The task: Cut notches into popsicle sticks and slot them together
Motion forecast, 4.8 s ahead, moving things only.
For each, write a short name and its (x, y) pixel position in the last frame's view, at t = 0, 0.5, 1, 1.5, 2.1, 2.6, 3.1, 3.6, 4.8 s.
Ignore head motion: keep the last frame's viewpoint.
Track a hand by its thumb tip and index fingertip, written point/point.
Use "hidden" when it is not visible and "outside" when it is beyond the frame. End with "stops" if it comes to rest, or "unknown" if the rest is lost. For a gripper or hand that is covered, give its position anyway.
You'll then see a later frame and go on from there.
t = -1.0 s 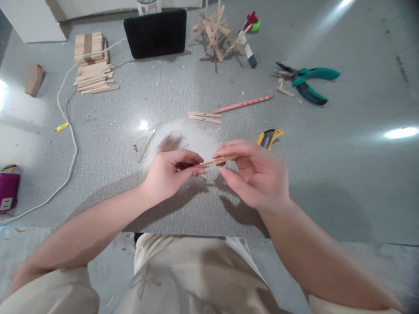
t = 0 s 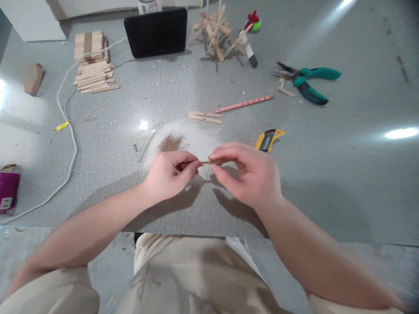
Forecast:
left hand: (199, 164)/(199, 171) (201, 168)/(201, 165) (199, 166)/(197, 166) (201, 171)/(201, 163) (198, 165)/(198, 163) (193, 164)/(192, 163) (198, 169)/(195, 167) (200, 173)/(197, 170) (199, 173)/(200, 171)
right hand: (213, 166)/(210, 164) (211, 162)/(212, 162) (250, 143)/(243, 137) (216, 153)/(216, 152) (216, 158)/(215, 156) (211, 160)/(207, 160) (212, 169)/(212, 174) (216, 171)/(215, 177) (211, 169)/(206, 172)

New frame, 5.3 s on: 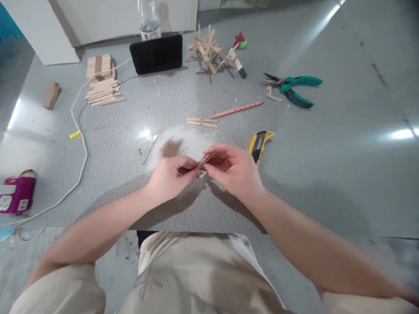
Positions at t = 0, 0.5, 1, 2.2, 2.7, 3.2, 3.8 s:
yellow and black utility knife: (257, 148) (257, 148) (257, 148) (257, 148) (262, 160) (252, 171) (236, 188)
left hand: (201, 173)/(201, 171) (200, 171)/(200, 172) (195, 162)/(198, 161) (190, 160)/(190, 155) (187, 165)/(191, 168) (188, 165)/(192, 171) (191, 166)/(192, 172)
right hand: (203, 166)/(204, 157) (203, 167)/(209, 150) (198, 174)/(200, 156) (213, 163)/(213, 157) (251, 152)/(256, 146) unknown

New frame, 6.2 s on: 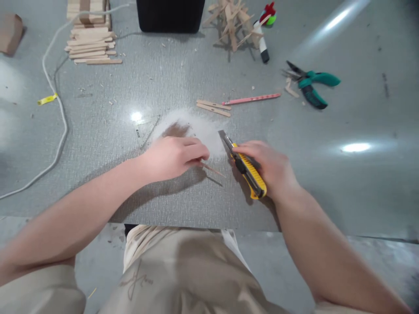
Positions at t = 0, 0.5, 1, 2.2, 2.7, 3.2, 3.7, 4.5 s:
notched popsicle stick (split): (205, 164) (218, 178) (227, 188) (229, 189) (232, 190) (232, 183) (231, 182) (227, 182)
yellow and black utility knife: (245, 167) (259, 159) stops
thin wood sliver: hidden hidden hidden hidden hidden (256, 179) (258, 182) (268, 186)
left hand: (198, 159)/(200, 163) (207, 178)/(213, 178) (203, 199)/(210, 200) (206, 199)/(213, 202) (212, 190)/(217, 192) (211, 181)/(214, 180) (210, 179)/(212, 178) (209, 178)/(211, 178)
right hand: (236, 161)/(230, 152) (228, 182)/(220, 180) (230, 184)/(220, 191) (229, 190)/(220, 179) (234, 189)/(221, 183) (238, 178)/(239, 173) (238, 183)/(240, 173) (238, 186)/(244, 180)

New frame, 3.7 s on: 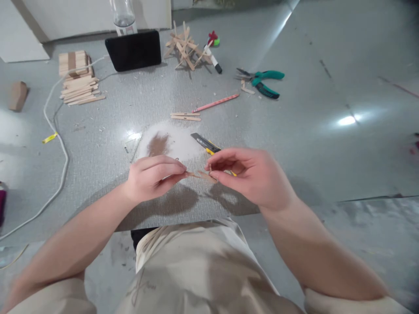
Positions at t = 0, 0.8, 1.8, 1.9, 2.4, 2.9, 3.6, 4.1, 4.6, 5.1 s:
notched popsicle stick (split): (194, 174) (191, 174) (180, 161) (177, 159) (177, 159) (177, 159) (177, 159) (179, 160) (181, 160) (181, 168)
thin wood sliver: (210, 169) (212, 170) (200, 177) (196, 176) (193, 179) (193, 186) (192, 194) (245, 133) (235, 111) (235, 111)
left hand: (186, 176)/(184, 175) (185, 176)/(184, 174) (182, 164)/(184, 161) (190, 173)/(191, 170) (191, 179)/(190, 181) (189, 188)/(189, 194) (191, 195)/(186, 202) (167, 157)/(171, 152) (172, 157)/(172, 160) (173, 162)/(175, 161)
right hand: (209, 175)/(207, 167) (207, 177)/(211, 171) (202, 178)/(202, 176) (199, 181)/(198, 178) (197, 182)/(194, 184) (200, 183)/(195, 192) (200, 188)/(192, 199) (244, 136)/(234, 134) (189, 164)/(184, 164) (187, 176)/(186, 176)

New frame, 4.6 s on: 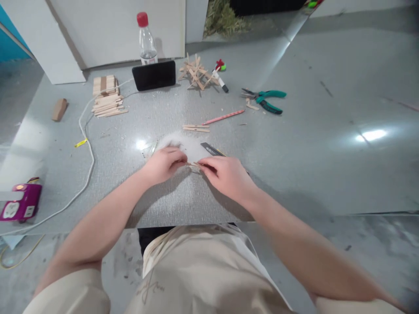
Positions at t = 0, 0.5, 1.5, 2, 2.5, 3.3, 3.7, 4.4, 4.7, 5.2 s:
notched popsicle stick (split): (193, 164) (194, 172) (254, 103) stops
yellow and black utility knife: (216, 153) (216, 153) (216, 153) (233, 159) (249, 123) (244, 126) (246, 123) (255, 124) (275, 122) (275, 122)
plain popsicle stick: (117, 113) (117, 113) (117, 113) (117, 113) (118, 113) (194, 149) (195, 156) (198, 152) stops
left hand: (185, 162)/(185, 164) (187, 166)/(188, 164) (153, 142)/(155, 136) unknown
right hand: (201, 169)/(196, 168) (199, 178)/(198, 179) (262, 108)/(257, 107) (223, 171)/(227, 168) (240, 132)/(237, 130) (234, 134)/(235, 133) (236, 132)/(238, 128) (251, 134)/(249, 128) (230, 126)/(224, 120) (194, 136)/(193, 127)

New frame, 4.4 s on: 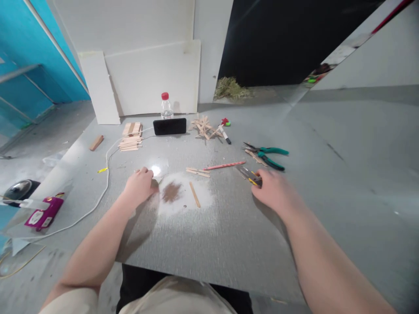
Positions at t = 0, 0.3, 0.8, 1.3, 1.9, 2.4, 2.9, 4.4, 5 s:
yellow and black utility knife: (255, 179) (267, 184) stops
notched popsicle stick: (198, 170) (198, 170) (198, 170) (199, 170) (187, 173) (185, 178) (190, 178) (194, 191) (197, 196)
notched popsicle stick: (198, 174) (198, 174) (198, 174) (203, 174) (206, 171) (198, 177) (197, 181) (199, 194) (202, 203)
left hand: (157, 188)/(153, 180) (154, 190)/(150, 182) (164, 176)/(168, 172) (199, 171)/(198, 165) (180, 181)/(184, 180) (181, 184)/(183, 182) (189, 185)/(189, 183) (191, 193)/(198, 190) (193, 196)/(199, 197)
right hand: (256, 186)/(255, 179) (233, 176)/(228, 169) (198, 178)/(199, 169) (202, 180)/(203, 172) (210, 176)/(210, 178) (204, 182)/(206, 185) (203, 186)/(200, 185) (206, 185)/(206, 183) (207, 191)/(206, 193)

